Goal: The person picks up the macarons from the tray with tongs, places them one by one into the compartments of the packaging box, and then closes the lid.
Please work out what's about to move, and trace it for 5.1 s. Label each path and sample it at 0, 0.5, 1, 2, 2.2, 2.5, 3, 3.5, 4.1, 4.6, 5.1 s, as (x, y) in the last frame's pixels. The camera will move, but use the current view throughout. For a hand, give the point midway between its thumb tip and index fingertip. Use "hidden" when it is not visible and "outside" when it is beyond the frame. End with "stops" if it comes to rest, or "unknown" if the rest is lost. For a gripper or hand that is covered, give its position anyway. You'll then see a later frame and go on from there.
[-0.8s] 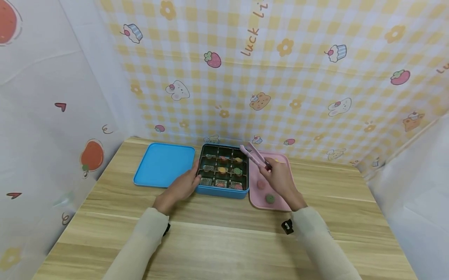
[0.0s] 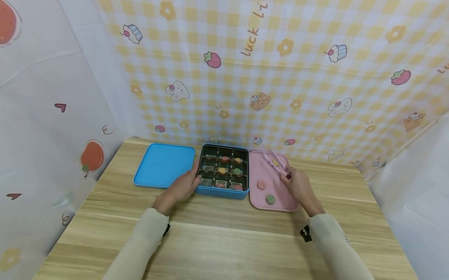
pink tongs: (277, 165) (282, 168) (283, 170) (276, 165) (270, 161) (263, 160) (246, 159) (238, 161) (228, 161) stops
yellow macaron: (276, 163) (276, 163) (276, 161) (266, 155) (261, 151) (253, 150) (236, 150) (227, 152) (217, 154) (215, 153) (210, 156)
right hand: (280, 175) (286, 177) (288, 181) (279, 176) (275, 175) (268, 173) (251, 172) (241, 173) (231, 172) (228, 171) (233, 172)

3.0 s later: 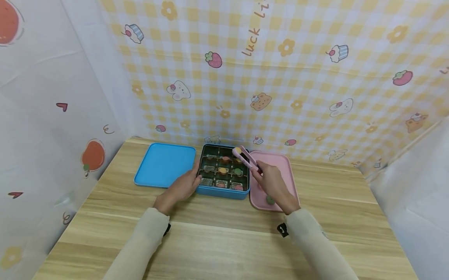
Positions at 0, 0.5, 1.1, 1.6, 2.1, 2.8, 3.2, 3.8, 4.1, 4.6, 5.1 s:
pink tongs: (247, 159) (238, 161) (229, 161) (227, 161) (230, 161) (255, 162) (265, 168) (275, 184) (278, 189) stops
yellow macaron: (237, 150) (227, 152) (218, 153) (216, 153) (211, 156) stops
right hand: (251, 172) (242, 173) (231, 172) (229, 171) (234, 172) (261, 176) (271, 181) (281, 192) (285, 195) (286, 198) (284, 199)

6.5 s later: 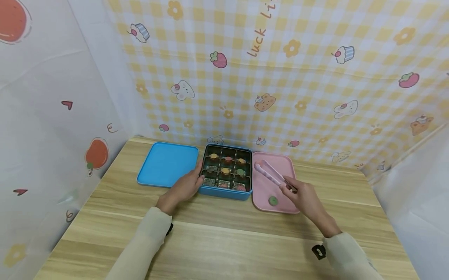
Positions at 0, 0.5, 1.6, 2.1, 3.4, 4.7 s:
pink tongs: (273, 175) (259, 168) (237, 168) (231, 169) (230, 170) (267, 178)
pink macaron: (260, 165) (245, 158) (224, 160) (218, 162) (212, 168) (212, 168)
right hand: (280, 184) (265, 177) (242, 177) (237, 177) (235, 178) (273, 187)

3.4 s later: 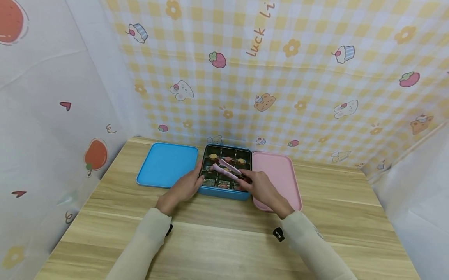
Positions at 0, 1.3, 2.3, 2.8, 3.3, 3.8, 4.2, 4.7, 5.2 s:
pink tongs: (229, 170) (267, 178) (290, 203) (290, 205) (290, 205) (288, 195) (283, 186) (272, 182) (260, 181)
green macaron: (273, 200) (273, 200) (273, 200) (273, 200) (272, 199) (272, 187) (266, 177) (256, 172) (245, 172)
right hand: (234, 179) (273, 187) (300, 209) (300, 211) (300, 211) (297, 203) (292, 196) (280, 192) (267, 190)

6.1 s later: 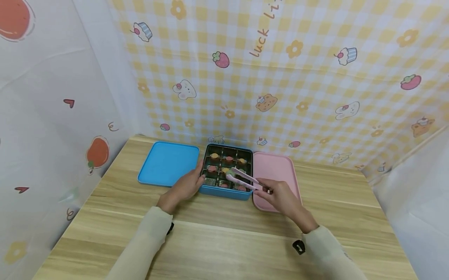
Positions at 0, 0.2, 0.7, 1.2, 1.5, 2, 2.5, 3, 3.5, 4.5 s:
pink tongs: (246, 180) (240, 180) (232, 180) (228, 180) (228, 181) (228, 180) (238, 174) (262, 170) (277, 175) (275, 185)
green macaron: (231, 172) (226, 172) (218, 174) (215, 175) (214, 176) (211, 180) stops
right hand: (252, 188) (248, 188) (239, 187) (235, 188) (234, 187) (235, 188) (243, 182) (265, 178) (279, 186) (281, 199)

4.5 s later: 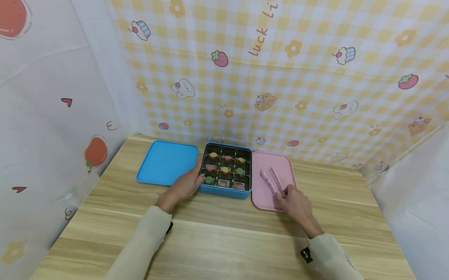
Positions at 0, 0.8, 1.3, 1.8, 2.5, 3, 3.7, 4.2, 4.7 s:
blue box lid: (167, 163) (167, 163) (167, 163) (167, 163) (170, 164) (170, 164) (165, 169) (162, 168) (158, 164)
left hand: (199, 167) (184, 170) (157, 158) (143, 153) (140, 157) (141, 158) (133, 165) (127, 168) unknown
right hand: (279, 198) (254, 175) (216, 167) (184, 167) (179, 173) (182, 174) (181, 175) (179, 176) (178, 173)

